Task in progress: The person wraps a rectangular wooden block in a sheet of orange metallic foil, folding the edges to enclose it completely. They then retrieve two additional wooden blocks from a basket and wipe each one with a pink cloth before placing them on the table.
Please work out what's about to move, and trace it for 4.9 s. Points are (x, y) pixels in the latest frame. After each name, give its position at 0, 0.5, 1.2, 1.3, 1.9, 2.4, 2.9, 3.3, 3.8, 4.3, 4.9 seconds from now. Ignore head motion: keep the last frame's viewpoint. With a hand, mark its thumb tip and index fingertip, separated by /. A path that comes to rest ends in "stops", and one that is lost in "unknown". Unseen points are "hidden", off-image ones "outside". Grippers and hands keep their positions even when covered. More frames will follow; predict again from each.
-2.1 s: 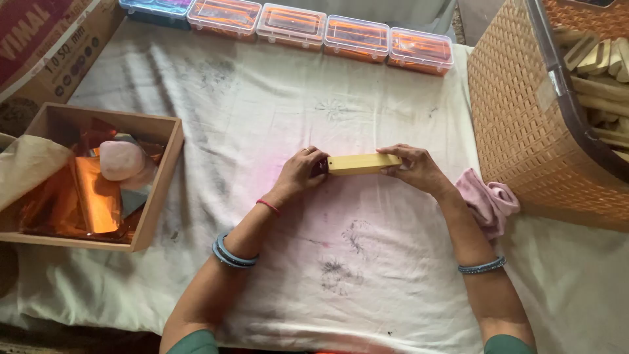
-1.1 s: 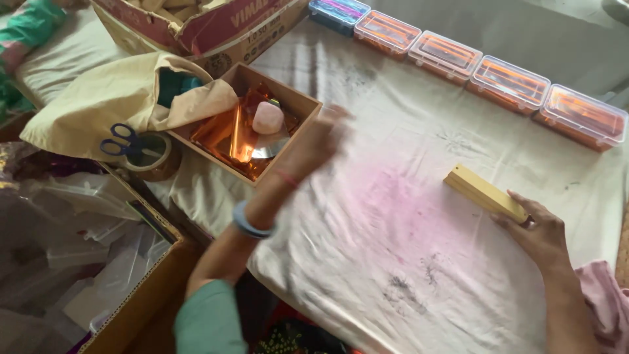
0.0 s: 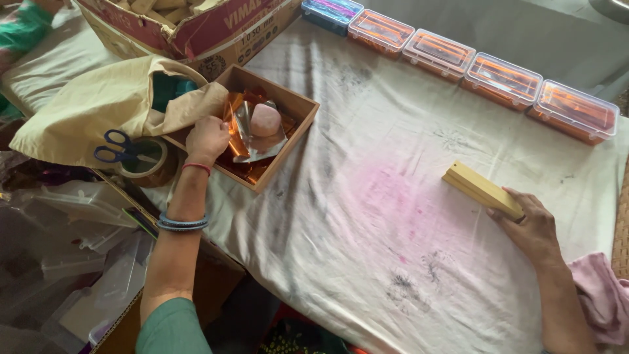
rectangular wooden block: (483, 192) (484, 191) (484, 190) (488, 189) (503, 188) stops
orange metallic foil sheet: (248, 134) (240, 128) (233, 115) (288, 129) (402, 160) (450, 225) (430, 246) (438, 229) (425, 211) (418, 189) (413, 204)
left hand: (227, 124)/(223, 130) (220, 115)/(218, 121) (227, 104)/(242, 105) (280, 115)/(290, 116) (422, 179)/(444, 175) (426, 196)/(423, 205) (428, 206)/(423, 211) (429, 205)/(423, 210) (414, 197)/(420, 157) (404, 204)/(424, 167) (404, 230)/(449, 191)
right hand: (489, 212)/(505, 188) (491, 211)/(505, 187) (490, 211)/(504, 187) (492, 210)/(508, 186) (527, 198)/(530, 174) (514, 203)/(514, 173) (466, 220)/(468, 187) (464, 212)/(458, 202) (478, 215)/(470, 196) (469, 215)/(492, 186) (448, 228)/(467, 186)

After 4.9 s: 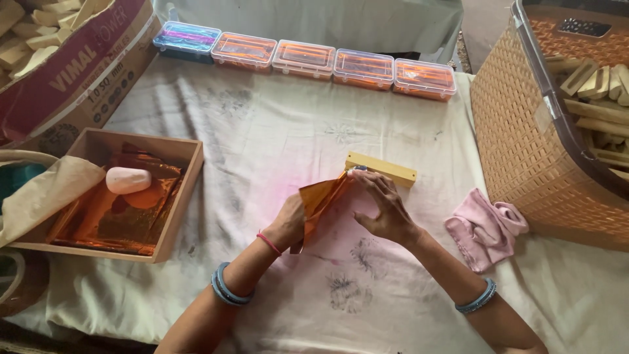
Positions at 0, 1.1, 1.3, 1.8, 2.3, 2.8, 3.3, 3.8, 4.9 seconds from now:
orange metallic foil sheet: (318, 205) (325, 209) (328, 206) (337, 216) (333, 202) (336, 205) (337, 195) (338, 201) (340, 206)
left hand: (319, 231)/(342, 182) (296, 179)/(293, 155) (295, 181)/(290, 154) (313, 184)/(318, 163) (332, 208)/(327, 179) (340, 213)/(332, 180) (340, 214)/(333, 181) (346, 224)/(336, 184) (349, 231)/(343, 189)
right hand: (354, 214)/(354, 174) (349, 220)/(348, 224) (342, 223)/(336, 201) (343, 229)/(332, 199) (338, 229)/(333, 198) (365, 185)/(368, 172) (391, 173)/(389, 160) (390, 180)/(390, 161) (390, 182)/(389, 159)

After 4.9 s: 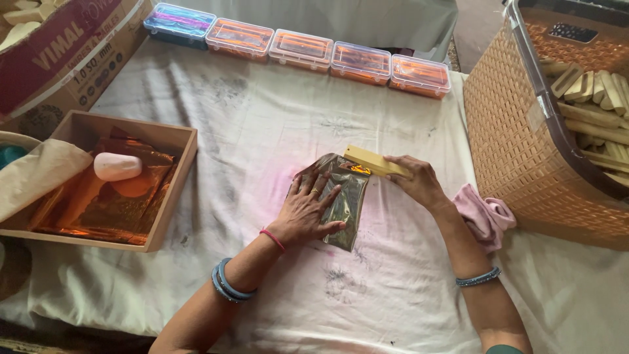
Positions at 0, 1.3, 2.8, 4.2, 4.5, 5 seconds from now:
rectangular wooden block: (376, 163) (335, 167) (332, 177) stops
orange metallic foil sheet: (336, 201) (330, 202) (323, 195) stops
left hand: (345, 225)/(339, 184) (346, 226)/(340, 184) (344, 234)/(341, 193) (351, 246)/(354, 204) (351, 246)/(355, 211) (351, 247)/(353, 211)
right hand: (385, 178)/(385, 156) (349, 182)/(350, 162) (342, 191)/(341, 169) stops

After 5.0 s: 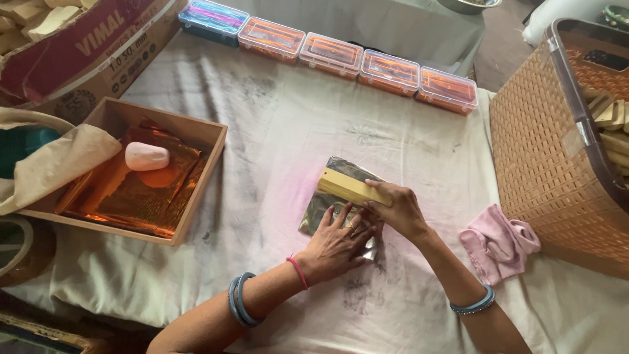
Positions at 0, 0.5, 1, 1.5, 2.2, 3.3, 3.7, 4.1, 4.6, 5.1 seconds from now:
orange metallic foil sheet: (341, 206) (343, 205) (345, 214) (344, 213) (341, 206) (348, 224) (342, 221) (342, 224) (344, 220) (362, 199)
left hand: (370, 261)/(375, 224) (372, 261)/(379, 225) (366, 263)/(375, 229) (371, 261)/(378, 232) (370, 255)/(374, 219) (336, 192)/(342, 182) (326, 174)/(342, 158) (323, 176)/(325, 176) (330, 195)/(327, 187) (328, 187)/(338, 179)
right hand: (366, 203)/(369, 179) (363, 205)/(366, 180) (386, 178)/(387, 167) (373, 190)/(373, 183) (363, 199)/(365, 186) (363, 200)/(362, 190) (362, 201)/(361, 191) (363, 202)/(361, 192) (364, 203)/(364, 196) (408, 174)/(404, 176)

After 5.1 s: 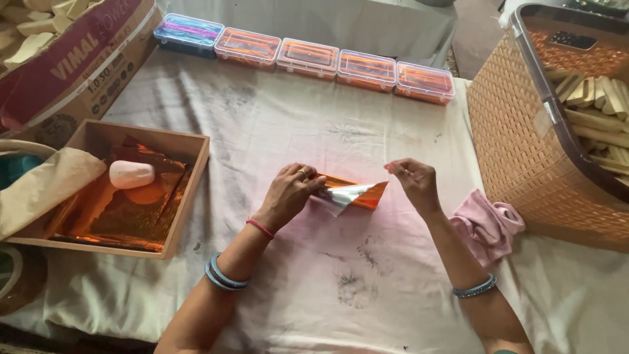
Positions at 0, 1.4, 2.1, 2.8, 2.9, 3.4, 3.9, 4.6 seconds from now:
rectangular wooden block: (344, 191) (345, 192) (346, 201) (351, 174) stops
orange metallic foil sheet: (348, 195) (344, 196) (350, 201) (349, 183) stops
left hand: (314, 186)/(323, 177) (310, 190)/(319, 178) (341, 222)/(343, 189) (326, 210)/(335, 202) (324, 213)/(333, 202) (343, 217)/(339, 188) (343, 216)/(338, 192) (345, 221)/(348, 194)
right hand: (392, 166)/(388, 168) (355, 199)/(352, 184) (349, 206)/(344, 190) (365, 190)/(367, 169) (365, 191)/(367, 170) stops

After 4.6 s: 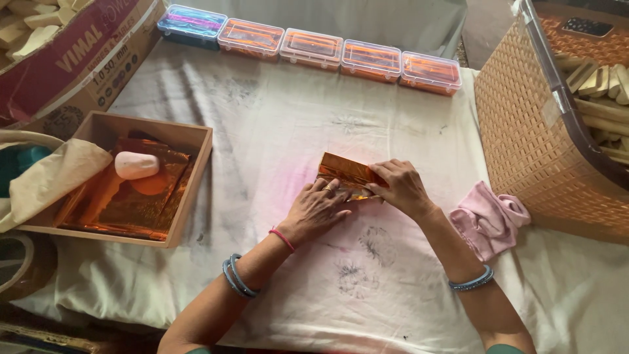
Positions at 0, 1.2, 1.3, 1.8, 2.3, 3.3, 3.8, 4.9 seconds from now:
rectangular wooden block: (354, 171) (355, 175) (355, 175) (353, 176) (352, 178) (351, 183) (351, 186) (350, 170)
orange metallic foil sheet: (351, 177) (353, 182) (353, 181) (351, 180) (350, 182) (351, 190) (351, 191) (349, 184)
left hand: (349, 213)/(351, 186) (351, 215)/(348, 184) (351, 216)/(347, 187) (351, 219)/(343, 192) (348, 219)/(336, 201) (342, 214)/(332, 203) (325, 197)/(313, 203) (325, 206)/(314, 202)
right hand: (370, 186)/(371, 166) (369, 187)/(369, 172) (369, 189)/(370, 176) (366, 191)/(360, 172) (366, 192)/(360, 175) (369, 184)/(364, 176) (367, 186)/(363, 178) (365, 175)/(362, 162)

